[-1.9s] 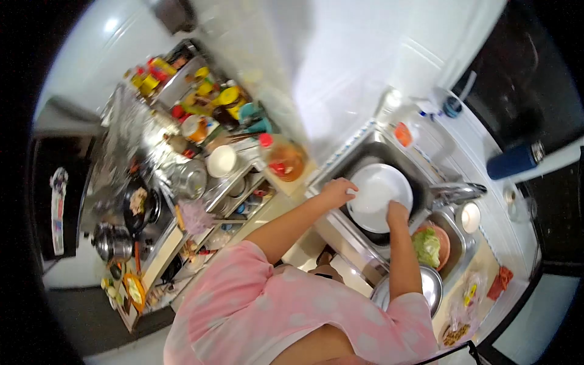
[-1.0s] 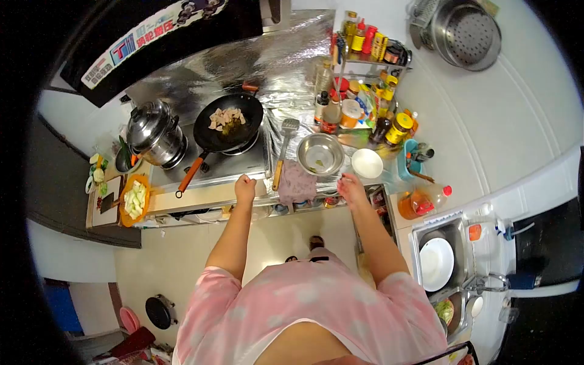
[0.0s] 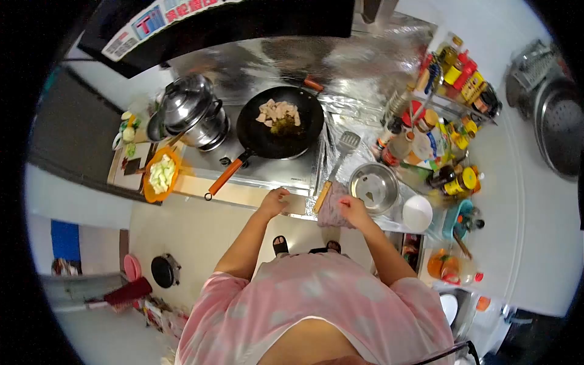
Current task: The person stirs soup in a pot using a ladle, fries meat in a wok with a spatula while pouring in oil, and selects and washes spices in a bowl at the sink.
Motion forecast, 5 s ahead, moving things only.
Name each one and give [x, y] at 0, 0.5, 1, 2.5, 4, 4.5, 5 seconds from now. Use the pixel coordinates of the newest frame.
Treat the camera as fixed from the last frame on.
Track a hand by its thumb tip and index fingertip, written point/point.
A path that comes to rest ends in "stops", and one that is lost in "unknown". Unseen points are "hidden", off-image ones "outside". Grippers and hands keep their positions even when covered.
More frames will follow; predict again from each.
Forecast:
small white bowl: [417, 214] [417, 214] [417, 214] [417, 214] [416, 214] [431, 278] [449, 334]
bay leaves and dried spices: [370, 194] [366, 200] [366, 194] [416, 216] [411, 221] [423, 282] [442, 336]
left hand: [288, 205]/[288, 195] [297, 200]/[298, 193] [315, 202]/[316, 195] [367, 213]/[370, 207] [360, 205]/[359, 202] [422, 261]/[417, 255] [455, 322]/[448, 320]
right hand: [341, 205]/[339, 203] [364, 201]/[374, 191] [367, 196]/[368, 192] [417, 214]/[421, 210] [419, 227]/[414, 224] [429, 293]/[429, 287] [450, 352]/[448, 347]

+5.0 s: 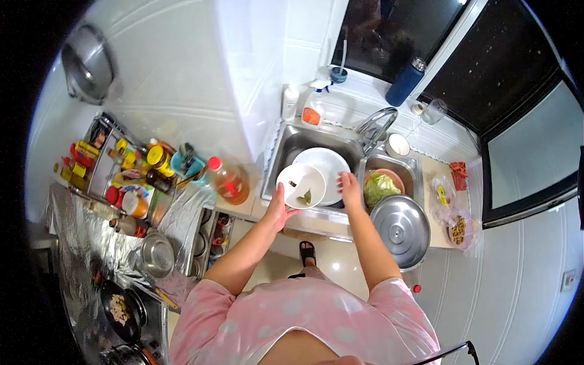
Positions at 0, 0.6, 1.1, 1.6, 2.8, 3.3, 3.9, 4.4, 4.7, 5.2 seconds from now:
small white bowl: [300, 186] [341, 143] [338, 140] [337, 146] [183, 243] [176, 221] [168, 225] stops
metal spatula with wooden handle: [153, 287] [153, 287] [153, 287] [153, 287] [153, 287] [153, 287] [153, 287] [148, 287] [138, 284] [130, 306]
bay leaves and dried spices: [304, 195] [342, 155] [338, 151] [329, 153] [188, 246] [179, 224] [172, 227] stops
left hand: [280, 182]/[289, 184] [323, 138]/[325, 143] [321, 135]/[323, 141] [320, 141]/[322, 146] [161, 294]/[167, 284] [165, 336]/[164, 329] [158, 341]/[160, 341] outside outside outside
right hand: [344, 172]/[338, 174] [351, 147]/[352, 147] [351, 148]/[353, 148] [353, 146]/[353, 144] [196, 243]/[196, 236] [183, 222]/[187, 217] [165, 293]/[162, 292] [166, 303]/[155, 298] [160, 307]/[154, 297] [152, 327]/[145, 319]

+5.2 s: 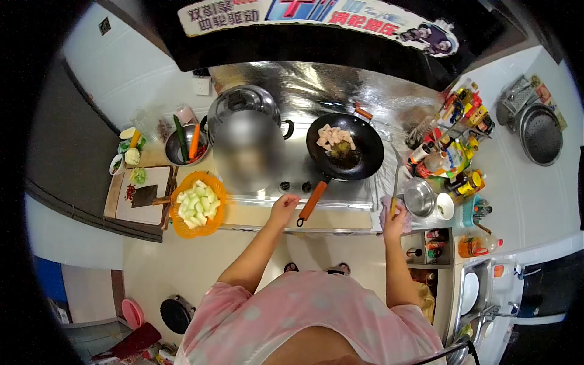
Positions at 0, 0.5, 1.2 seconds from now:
metal spatula with wooden handle: [396, 181] [397, 167] [351, 149]
left hand: [297, 199]/[298, 199] [309, 207]/[305, 203] [287, 219]/[285, 211]
right hand: [386, 211]/[397, 205] [394, 200]/[401, 193] [361, 166]/[363, 160]

